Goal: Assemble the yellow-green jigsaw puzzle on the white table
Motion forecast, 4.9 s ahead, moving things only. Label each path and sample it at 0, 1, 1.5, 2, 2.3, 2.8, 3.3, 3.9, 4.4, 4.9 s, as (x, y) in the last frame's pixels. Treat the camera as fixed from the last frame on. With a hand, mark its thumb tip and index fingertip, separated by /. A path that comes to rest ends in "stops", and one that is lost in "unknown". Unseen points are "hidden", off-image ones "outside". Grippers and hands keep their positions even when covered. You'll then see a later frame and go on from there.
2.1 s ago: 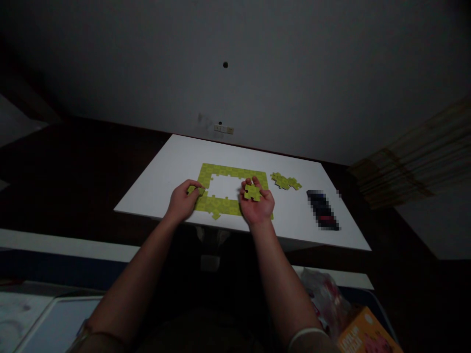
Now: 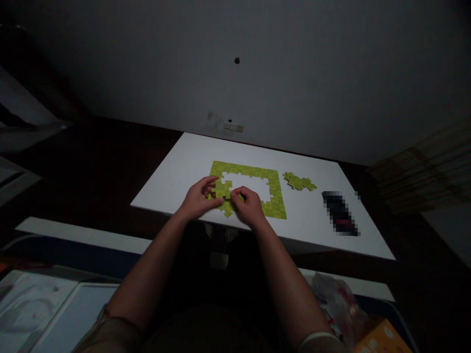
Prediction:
yellow-green jigsaw piece: (224, 190) (224, 195) (223, 197) (225, 192) (225, 192) (227, 193) (227, 193) (241, 183) (238, 189) (238, 189)
left hand: (223, 201)/(218, 179) (221, 202)/(223, 181) (221, 193)/(218, 189) (224, 202)/(221, 183) (225, 205)/(222, 183) (225, 205)/(224, 184) (225, 204)/(224, 184) (225, 205)/(226, 196) (230, 217)/(230, 207) (228, 216)/(231, 208)
right hand: (231, 193)/(230, 198) (231, 192)/(229, 191) (227, 197)/(226, 197) (233, 191)/(231, 194) (233, 191)/(231, 191) (235, 191)/(232, 191) (232, 193)/(233, 191) (247, 184)/(246, 177) (245, 188)/(242, 182) (244, 191)/(242, 183)

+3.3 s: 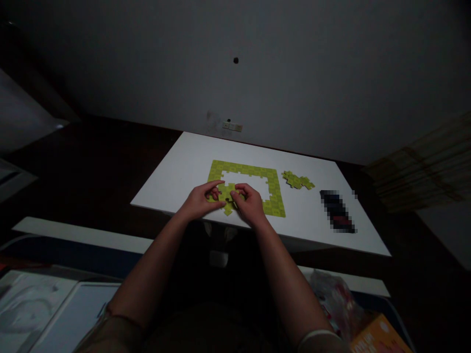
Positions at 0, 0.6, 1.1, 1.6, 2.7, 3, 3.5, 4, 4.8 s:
yellow-green jigsaw piece: (227, 192) (240, 182) (237, 188) (238, 188) (242, 182) (227, 187) (226, 185) (268, 186) (264, 189)
left hand: (224, 203)/(224, 183) (225, 204)/(225, 195) (229, 215)/(230, 206) (228, 215)/(230, 207) (228, 215)/(232, 211) (227, 216)/(231, 212) (228, 216)/(232, 212) (228, 214)/(231, 209) (228, 213)/(230, 208)
right hand: (231, 192)/(232, 190) (246, 183)/(245, 176) (244, 187)/(241, 181) (244, 190)/(242, 182) (248, 184)/(249, 182) (234, 185)/(233, 180) (234, 183)/(235, 178) (275, 185)/(274, 181) (271, 190)/(270, 186)

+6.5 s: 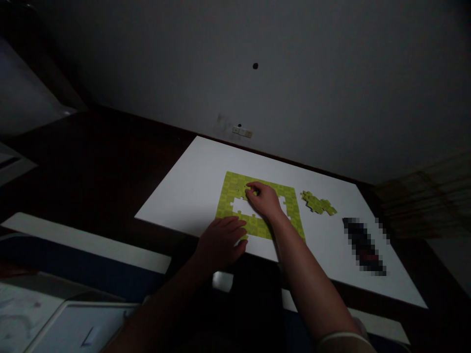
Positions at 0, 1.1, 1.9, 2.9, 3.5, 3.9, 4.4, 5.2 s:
yellow-green jigsaw piece: (241, 191) (245, 190) (281, 200) (283, 214) (285, 214) (286, 206) (287, 206) (297, 189)
right hand: (247, 190)/(246, 186) (242, 195)/(244, 187) (284, 195)/(281, 196) (284, 208)/(281, 208) (286, 210)/(282, 208) (288, 205)/(284, 202) (288, 202)/(282, 200) (302, 190)/(297, 185)

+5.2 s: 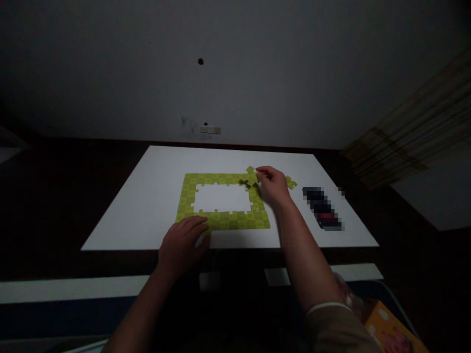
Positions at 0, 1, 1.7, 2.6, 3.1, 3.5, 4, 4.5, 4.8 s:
yellow-green jigsaw piece: (250, 176) (224, 196) stops
right hand: (257, 175)/(254, 171) (248, 187)/(243, 172) (242, 188)/(240, 178) (243, 188)/(240, 183) stops

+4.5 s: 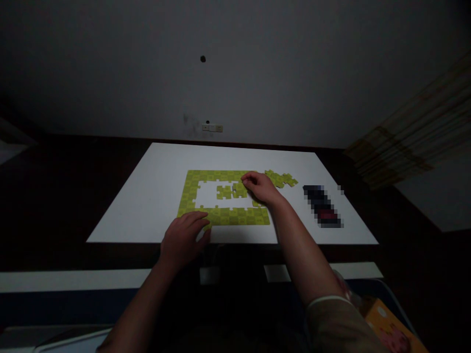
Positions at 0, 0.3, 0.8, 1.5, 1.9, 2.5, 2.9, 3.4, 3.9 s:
yellow-green jigsaw piece: (240, 189) (240, 189) (240, 190) (240, 189) (240, 189) (248, 180) (249, 179) (245, 186) (244, 185)
right hand: (243, 182)/(241, 182) (243, 183)/(241, 181) (243, 183)/(241, 181) (243, 183)/(241, 182) (243, 183)/(241, 181) (252, 172)/(255, 170) (254, 172)/(257, 170) (247, 180)/(250, 178) (248, 178)/(251, 176)

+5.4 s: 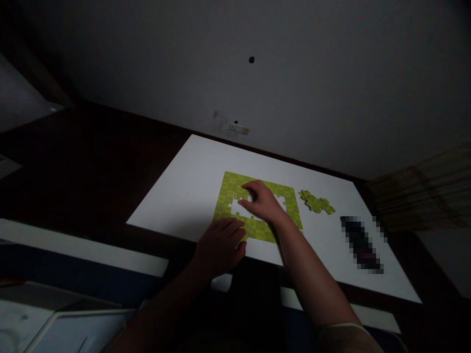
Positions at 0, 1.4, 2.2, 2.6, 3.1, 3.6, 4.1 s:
yellow-green jigsaw piece: (244, 194) (239, 202) (238, 205) (239, 204) (239, 204) (254, 208) (253, 208)
right hand: (240, 201)/(241, 188) (242, 203)/(237, 192) (242, 205)/(236, 195) (239, 208)/(235, 197) (239, 208)/(236, 197) (253, 206)/(251, 202) (256, 207)/(251, 203)

